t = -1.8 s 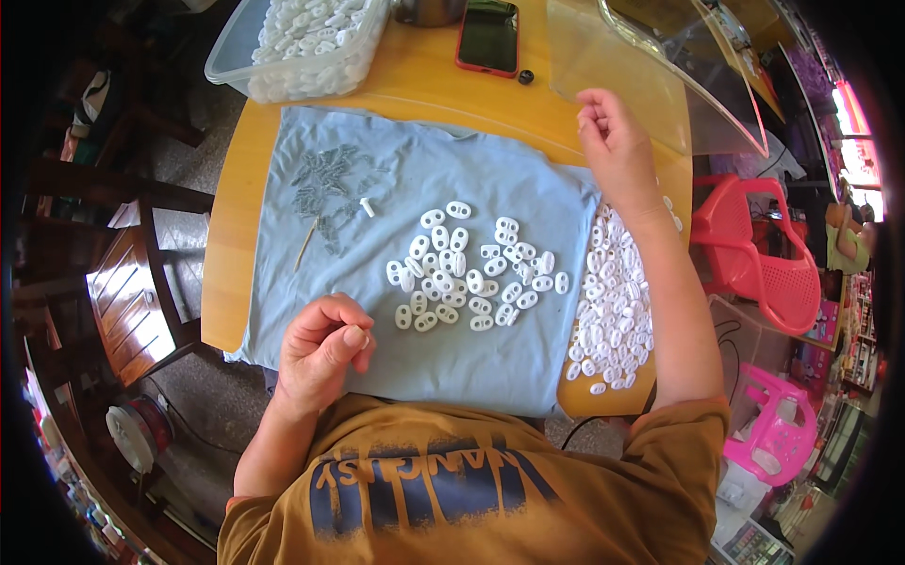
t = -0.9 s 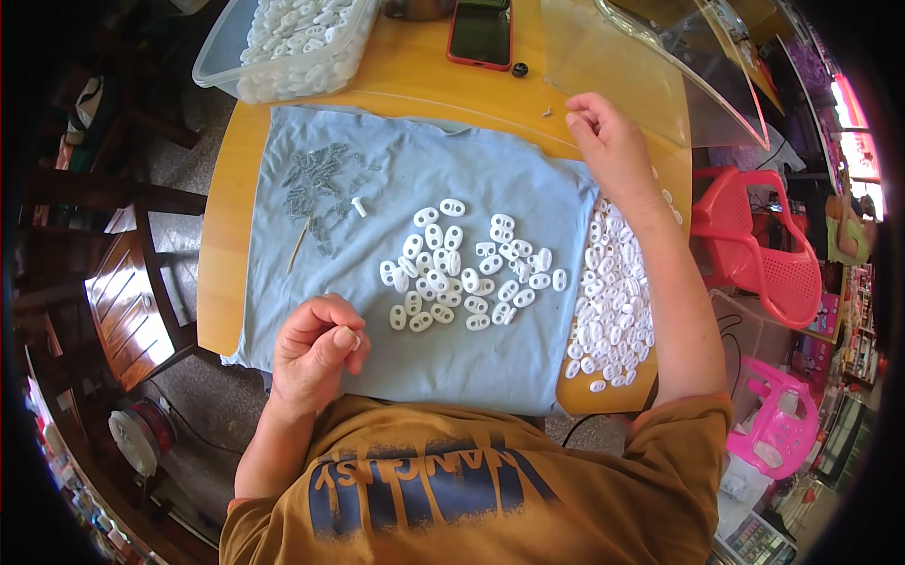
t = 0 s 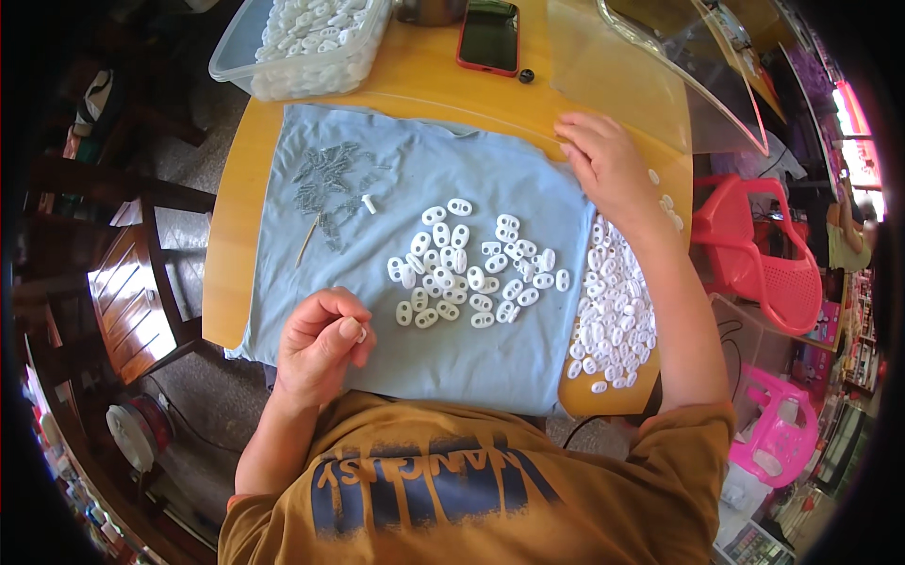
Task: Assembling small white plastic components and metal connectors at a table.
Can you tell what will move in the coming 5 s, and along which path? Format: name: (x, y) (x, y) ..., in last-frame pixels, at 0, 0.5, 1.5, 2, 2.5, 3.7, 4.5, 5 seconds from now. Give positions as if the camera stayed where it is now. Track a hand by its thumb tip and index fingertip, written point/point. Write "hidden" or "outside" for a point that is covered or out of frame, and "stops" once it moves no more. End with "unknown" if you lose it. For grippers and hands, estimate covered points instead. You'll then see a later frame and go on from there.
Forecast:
small metal spring: hidden hidden hidden hidden (522, 306) (421, 377) (418, 370) hidden
left hand: (348, 323)/(360, 318) (350, 318)/(356, 320) (337, 320)/(345, 315) (338, 317)/(347, 316) (396, 346)/(400, 334) (398, 379)/(397, 377) (396, 376)/(399, 375) (397, 348)/(396, 343)
right hand: (565, 146)/(566, 129) (564, 139)/(571, 136) (572, 151)/(570, 136) (559, 152)/(561, 145) (530, 313)/(515, 248) (425, 388)/(423, 385) (429, 379)/(427, 374) (444, 312)/(447, 309)

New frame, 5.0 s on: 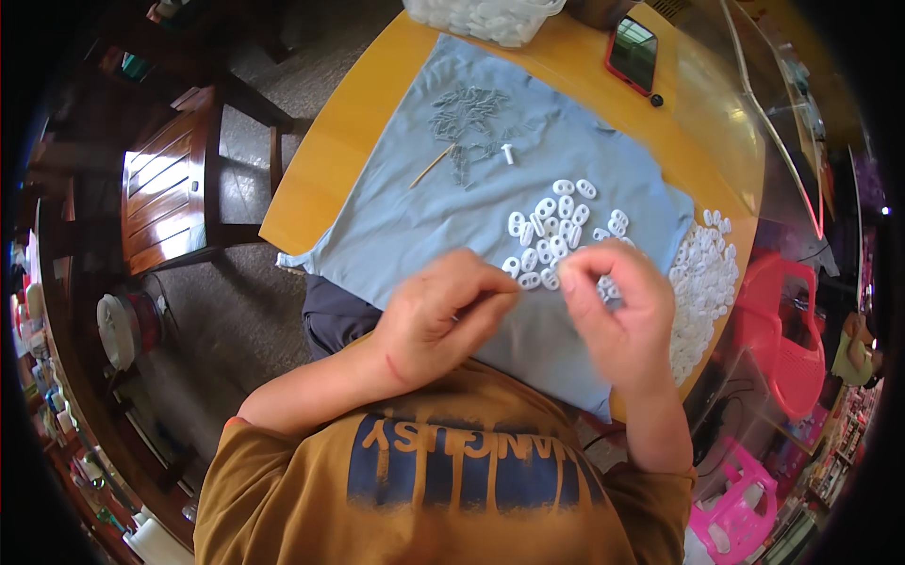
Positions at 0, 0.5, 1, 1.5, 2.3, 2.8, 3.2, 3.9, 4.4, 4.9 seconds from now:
white plastic cord-lock insert: hidden hidden hidden hidden (479, 304) (496, 328) (488, 331) (508, 325) (522, 321) (515, 320)
small metal spring: hidden hidden hidden hidden (502, 312) (513, 333) (515, 337) (524, 326) (530, 318) (522, 319)
left hand: (499, 300)/(505, 293) (457, 281)/(464, 273) (462, 294)/(471, 277) (463, 305)/(475, 284) (459, 298)/(488, 287) (500, 342)/(511, 330) (497, 342)/(501, 342) (504, 312)/(508, 311) (505, 328)/(510, 305) (495, 318)/(508, 307)
right hand: (569, 274)/(575, 272) (632, 177)/(630, 173) (594, 171)/(595, 159) (543, 134)/(537, 113) (514, 319)/(529, 270) (524, 340)/(541, 290) (525, 344)/(523, 307) (531, 316)/(514, 313) (544, 318)/(530, 317) (530, 321)/(527, 321)

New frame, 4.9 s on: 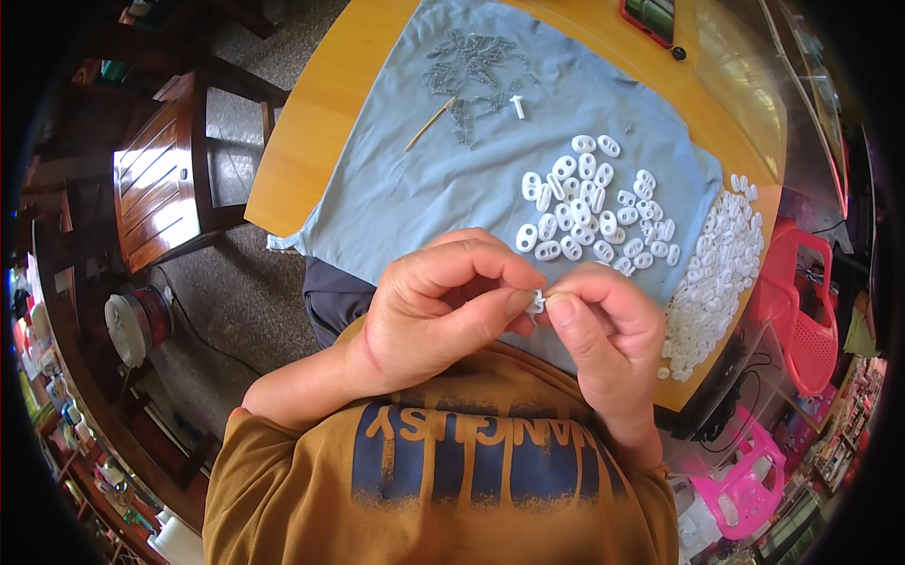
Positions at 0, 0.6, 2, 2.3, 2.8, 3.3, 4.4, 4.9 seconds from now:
white plastic cord-lock insert: (536, 301) (536, 300) (465, 235) (461, 233) (471, 243) (508, 261) (527, 269) (522, 269)
small metal spring: (544, 299) (541, 301) (480, 233) (477, 231) (487, 239) (528, 258) (540, 266) (535, 264)
white oval two-hole cord-lock shell: hidden hidden (522, 205) (513, 211) (538, 223) (557, 246) (559, 251) (555, 254)
left hand: (513, 299)/(528, 287) (517, 302)/(529, 286) (445, 231)/(455, 210) (441, 228)/(452, 210) (453, 236)/(467, 216) (490, 255)/(508, 234) (512, 264)/(528, 246) (508, 263)/(522, 244)
right hand: (554, 302)/(550, 302) (544, 306)/(551, 305) (550, 220)/(539, 195) (543, 224)/(535, 208) (540, 239)/(537, 201) (578, 267)/(551, 224) (560, 266)/(562, 227) (558, 268)/(560, 228)

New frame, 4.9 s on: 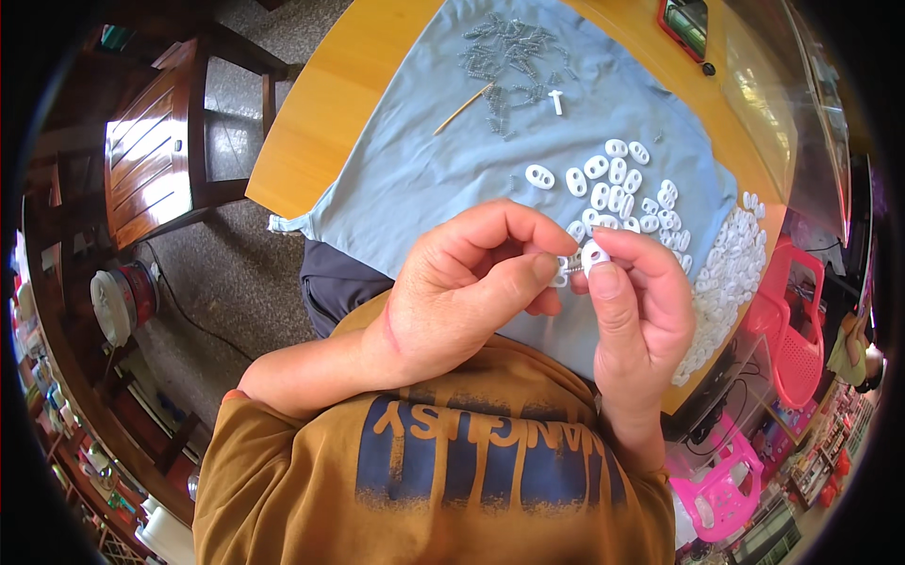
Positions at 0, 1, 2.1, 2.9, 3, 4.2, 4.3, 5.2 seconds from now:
white plastic cord-lock insert: (560, 271) (565, 270) (563, 277) (583, 291) (584, 291) (571, 304) (571, 310) (562, 293)
white oval two-hole cord-lock shell: (594, 258) (583, 259) (583, 264) (595, 274) (596, 273) (577, 280) (574, 282) (579, 276)
left hand: (546, 264)/(562, 245) (547, 266)/(558, 228) (550, 280)/(569, 234) (556, 306)/(583, 241) (556, 307)/(583, 242) (559, 302)/(568, 241) (557, 303)/(568, 241) (552, 289)/(563, 256)
right hand: (596, 273)/(600, 233) (589, 270)/(592, 228) (589, 279)/(590, 235) (576, 305)/(605, 229) (576, 306)/(604, 231) (590, 285)/(588, 260) (590, 286)/(587, 262) (598, 284)/(578, 247)

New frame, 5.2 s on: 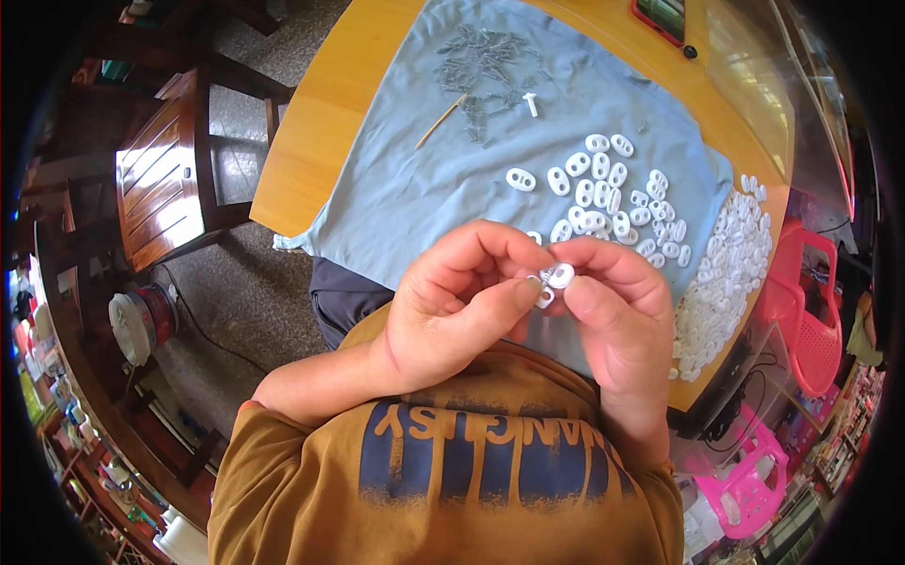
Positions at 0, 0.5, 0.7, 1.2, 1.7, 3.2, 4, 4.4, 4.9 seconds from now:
white plastic cord-lock insert: (542, 294) (544, 304) (546, 307) (550, 295) (559, 294) (565, 296) hidden hidden hidden
left hand: (532, 290)/(541, 257) (532, 299)/(537, 259) (534, 303)/(537, 253) (536, 295)/(541, 245) (536, 307)/(559, 247) (544, 309)/(558, 267) outside (563, 214)/(593, 195) (614, 203)/(626, 190)
right hand: (579, 282)/(558, 247) (583, 281)/(568, 252) (579, 287)/(574, 258) (566, 291)/(564, 265) (562, 310)/(573, 267) (563, 312)/(570, 261) (485, 327)/(485, 312) (465, 346)/(463, 329) (463, 348)/(461, 327)

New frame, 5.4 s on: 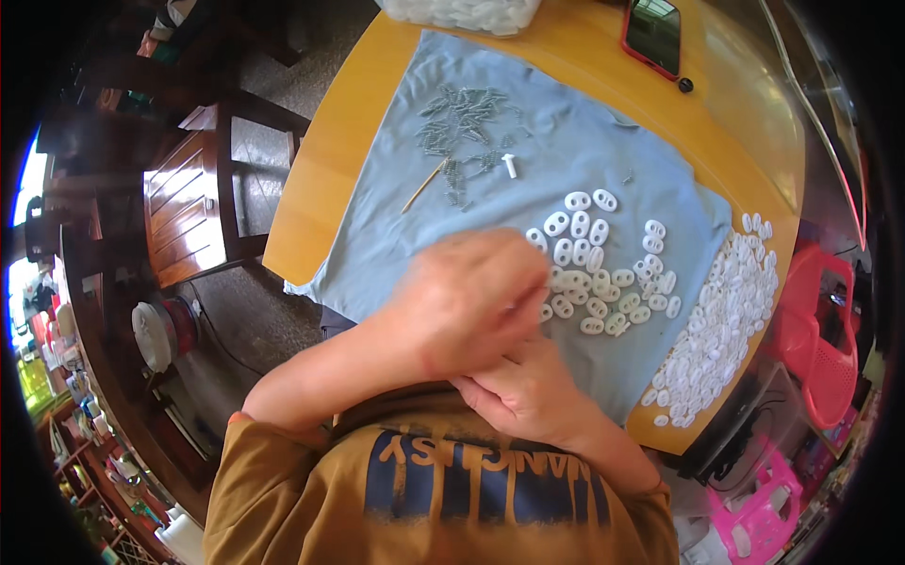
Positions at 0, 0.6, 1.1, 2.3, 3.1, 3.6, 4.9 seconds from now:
white plastic cord-lock insert: hidden (460, 289) (464, 290) (494, 337) (499, 333) stops
left hand: (529, 295)/(532, 281) (449, 293)/(434, 292) (453, 297)/(440, 291) (479, 343)/(497, 313) (482, 339)/(497, 315) (487, 343)/(502, 323) (490, 347)/(501, 325)
right hand: (459, 378)/(447, 363) (508, 251)/(506, 238) (499, 185)/(500, 177) (521, 349)/(535, 332) (518, 346)/(530, 335) (527, 346)/(516, 343) (506, 348)/(516, 340)

